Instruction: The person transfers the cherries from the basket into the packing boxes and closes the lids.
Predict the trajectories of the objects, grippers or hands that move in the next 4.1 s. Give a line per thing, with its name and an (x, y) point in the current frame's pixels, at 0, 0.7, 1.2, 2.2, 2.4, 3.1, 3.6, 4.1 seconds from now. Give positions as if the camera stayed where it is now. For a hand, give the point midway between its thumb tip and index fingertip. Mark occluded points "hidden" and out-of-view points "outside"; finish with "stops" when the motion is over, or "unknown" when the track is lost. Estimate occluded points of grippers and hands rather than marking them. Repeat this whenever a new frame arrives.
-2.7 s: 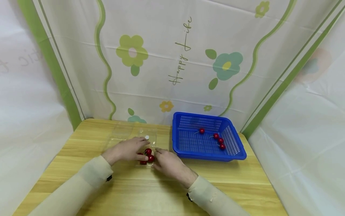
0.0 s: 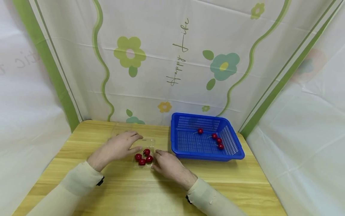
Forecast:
left hand: (142, 144) (145, 156) (145, 162) (144, 162) (141, 159) (137, 153) stops
right hand: (153, 162) (156, 164) (153, 162) (154, 157) (154, 157) stops

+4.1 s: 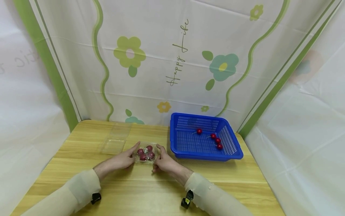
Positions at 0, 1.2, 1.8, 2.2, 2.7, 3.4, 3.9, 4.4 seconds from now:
clear plastic box of four cherries: (146, 153) (146, 152) (145, 150) (143, 144) (137, 136) (129, 130) (127, 128) (127, 128)
left hand: (136, 151) (142, 155) (148, 161) (145, 153) (140, 144) (132, 135) (130, 133) (129, 133)
right hand: (155, 155) (152, 158) (152, 159) (151, 162) (151, 163) (150, 161) (161, 144) (169, 143)

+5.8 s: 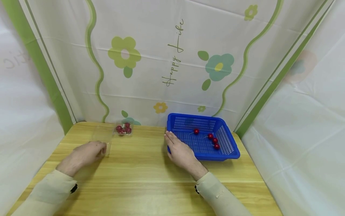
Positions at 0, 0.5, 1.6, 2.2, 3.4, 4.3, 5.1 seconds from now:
clear plastic clamshell box: (101, 142) (97, 141) (116, 139) (134, 143) (142, 151) stops
left hand: (99, 154) (99, 151) (119, 152) (137, 158) (146, 160) (137, 160) (138, 159)
right hand: (166, 144) (166, 144) (166, 145) (166, 145) (166, 144) (166, 144) (159, 145)

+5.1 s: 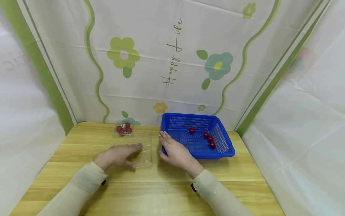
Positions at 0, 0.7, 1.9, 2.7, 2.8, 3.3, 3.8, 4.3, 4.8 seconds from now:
red cherry: (212, 145) (212, 145) hidden (207, 143) (206, 143) (199, 139) (187, 136) (177, 135) (168, 136)
right hand: (159, 144) (179, 136) (210, 145) (209, 147) (207, 147) (198, 142) (186, 138) (175, 138) (165, 138)

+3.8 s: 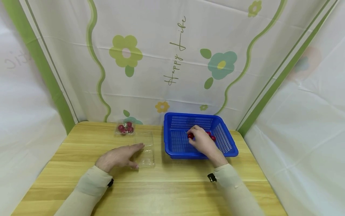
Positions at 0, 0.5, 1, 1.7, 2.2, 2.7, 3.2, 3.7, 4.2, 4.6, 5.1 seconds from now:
red cherry: (190, 136) (180, 135) (171, 136) (154, 146) (147, 154) hidden hidden hidden (150, 160) stops
right hand: (188, 138) (178, 138) (168, 138) (151, 148) (145, 155) (146, 161) (148, 162) (145, 156) (153, 146) (164, 139) (180, 135)

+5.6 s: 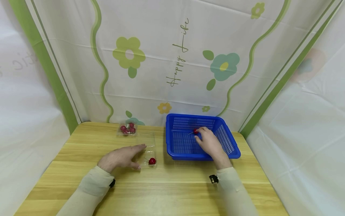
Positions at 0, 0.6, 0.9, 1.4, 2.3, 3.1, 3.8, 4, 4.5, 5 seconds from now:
red cherry: hidden hidden hidden (213, 139) (210, 139) (199, 135) (188, 133) (184, 133) (176, 132) (167, 132)
right hand: (196, 135) (208, 137) (211, 138) (212, 141) (210, 143) (197, 138) (185, 136) (182, 135) (174, 135) (164, 135)

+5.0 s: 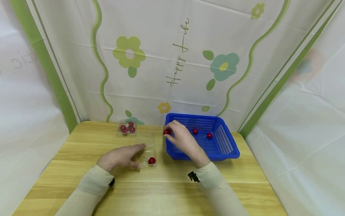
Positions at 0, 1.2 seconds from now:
red cherry: (167, 132) (146, 148)
right hand: (164, 135) (143, 151)

